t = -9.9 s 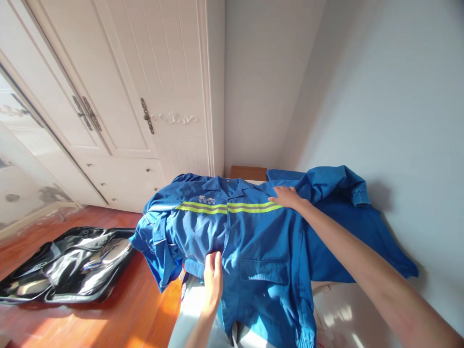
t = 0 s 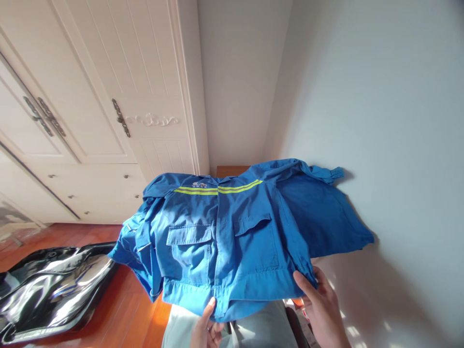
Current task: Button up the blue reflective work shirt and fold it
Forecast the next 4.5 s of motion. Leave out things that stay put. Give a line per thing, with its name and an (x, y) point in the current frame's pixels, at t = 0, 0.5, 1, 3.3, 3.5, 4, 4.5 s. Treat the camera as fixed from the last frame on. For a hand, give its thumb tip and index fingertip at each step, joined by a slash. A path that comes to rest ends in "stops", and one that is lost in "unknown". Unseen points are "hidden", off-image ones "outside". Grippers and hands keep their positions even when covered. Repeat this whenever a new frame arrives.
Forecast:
left hand: (215, 303)/(214, 302) (165, 303)/(165, 295) (183, 274)/(173, 272) (212, 289)/(218, 285) (218, 292)/(223, 289) (223, 294)/(227, 294) unknown
right hand: (295, 272)/(295, 263) (316, 272)/(321, 282) (306, 267)/(301, 262) (243, 316)/(229, 289) (242, 308)/(232, 300) (231, 307)/(225, 308) (239, 312)/(228, 310)

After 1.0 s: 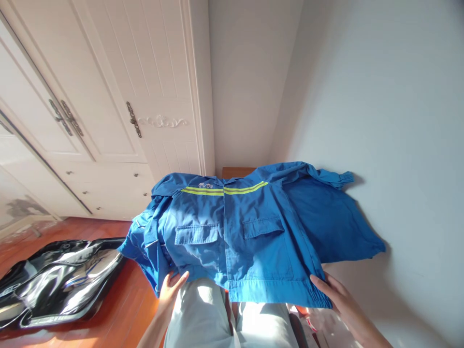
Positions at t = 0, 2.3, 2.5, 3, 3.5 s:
left hand: (188, 272)/(178, 270) (216, 289)/(222, 285) (221, 292)/(226, 289) (227, 295)/(230, 295) unknown
right hand: (312, 273)/(307, 268) (245, 318)/(233, 290) (245, 310)/(235, 301) (234, 308)/(228, 309) (242, 313)/(231, 310)

